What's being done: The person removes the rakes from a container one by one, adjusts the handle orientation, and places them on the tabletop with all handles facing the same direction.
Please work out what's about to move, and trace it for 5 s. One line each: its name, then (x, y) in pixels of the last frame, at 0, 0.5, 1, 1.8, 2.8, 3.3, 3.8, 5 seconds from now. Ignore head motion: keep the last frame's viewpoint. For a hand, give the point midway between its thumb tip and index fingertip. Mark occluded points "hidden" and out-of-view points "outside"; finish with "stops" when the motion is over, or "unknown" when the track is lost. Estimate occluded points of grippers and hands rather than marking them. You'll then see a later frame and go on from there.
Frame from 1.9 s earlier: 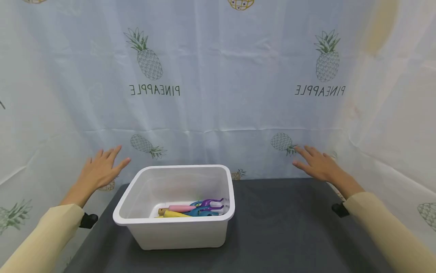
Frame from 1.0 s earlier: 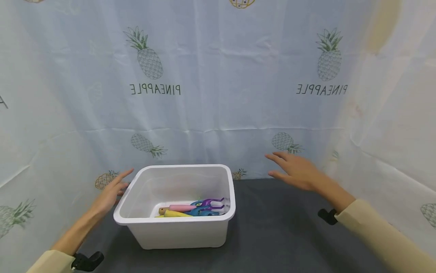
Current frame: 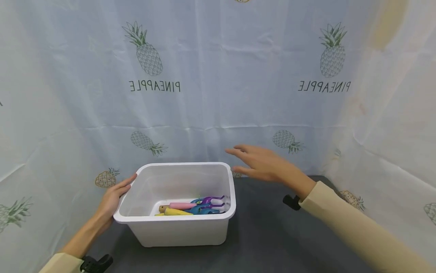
purple rake with pink handle: (197, 205) (197, 205) (197, 205) (197, 205) (191, 206) (193, 205) (193, 201) (191, 183)
right hand: (228, 162) (199, 166) (176, 169) (167, 198) (177, 213) (177, 211) (173, 208) (167, 186)

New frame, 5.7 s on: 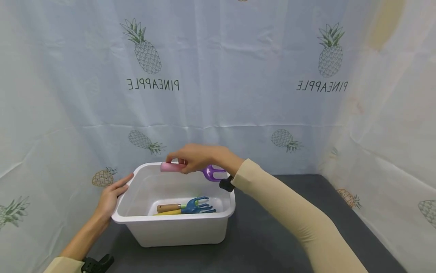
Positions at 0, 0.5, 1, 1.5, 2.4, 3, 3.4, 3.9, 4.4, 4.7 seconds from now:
purple rake with pink handle: (194, 169) (212, 168) (228, 166) (239, 166) (256, 167) (264, 176) (265, 183) (265, 191) (264, 195) (264, 195)
right hand: (171, 172) (187, 171) (204, 165) (216, 169) (236, 169) (247, 176) (247, 183) (249, 191) (248, 196) (247, 197)

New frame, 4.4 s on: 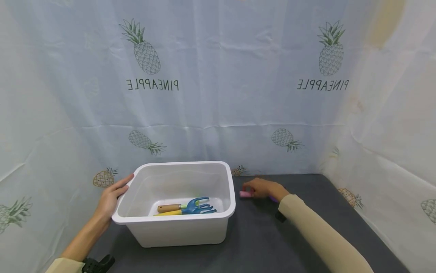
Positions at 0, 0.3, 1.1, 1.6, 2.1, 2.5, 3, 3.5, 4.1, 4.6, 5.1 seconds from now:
right hand: (249, 196) (248, 197) (249, 197) (248, 193) (247, 179) (244, 168) (232, 159) (222, 157) (211, 158) (195, 159) (179, 164)

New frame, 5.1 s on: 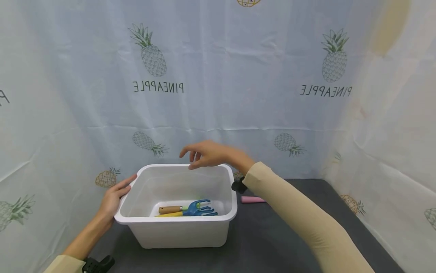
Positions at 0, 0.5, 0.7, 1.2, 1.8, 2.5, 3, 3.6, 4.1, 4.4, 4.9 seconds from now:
green rake with wooden handle: (183, 209) (183, 209) (183, 209) (183, 209) (183, 209) (183, 209) (184, 209) (184, 205) (183, 204) (183, 198) (184, 193)
blue rake with yellow handle: (185, 213) (185, 213) (185, 213) (185, 213) (185, 213) (185, 213) (185, 213) (185, 213) (185, 213) (183, 208) (181, 204)
right hand: (183, 165) (172, 170) (168, 174) (165, 185) (165, 199) (166, 215) (168, 216) (172, 215) (165, 205) (163, 200) (164, 195)

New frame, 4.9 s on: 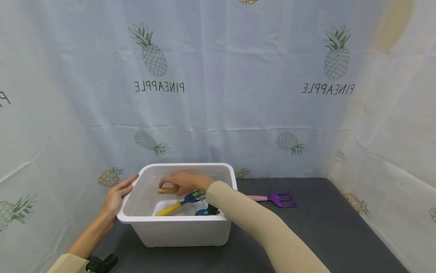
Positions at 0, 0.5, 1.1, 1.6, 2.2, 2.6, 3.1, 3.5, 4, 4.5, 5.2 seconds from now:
green rake with wooden handle: (185, 193) (185, 190) (185, 187) (185, 182) (184, 176) (189, 173) (204, 165) (225, 164) (254, 170) (269, 184) (273, 210)
right hand: (166, 194) (165, 192) (165, 188) (164, 183) (165, 178) (170, 177) (187, 165) (208, 161) (236, 166) (256, 180) (261, 208)

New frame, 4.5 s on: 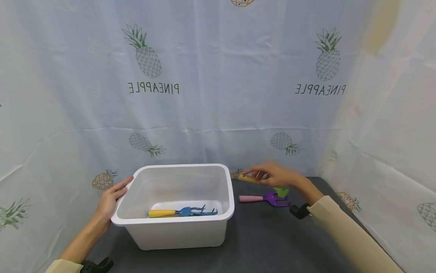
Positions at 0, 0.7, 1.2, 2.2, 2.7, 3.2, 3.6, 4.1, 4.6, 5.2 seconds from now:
green rake with wooden handle: (264, 184) (268, 210) (268, 216) stops
right hand: (251, 180) (256, 208) (254, 217) (256, 220) (255, 218) (253, 202) (247, 188) (236, 178) (217, 175) (193, 176)

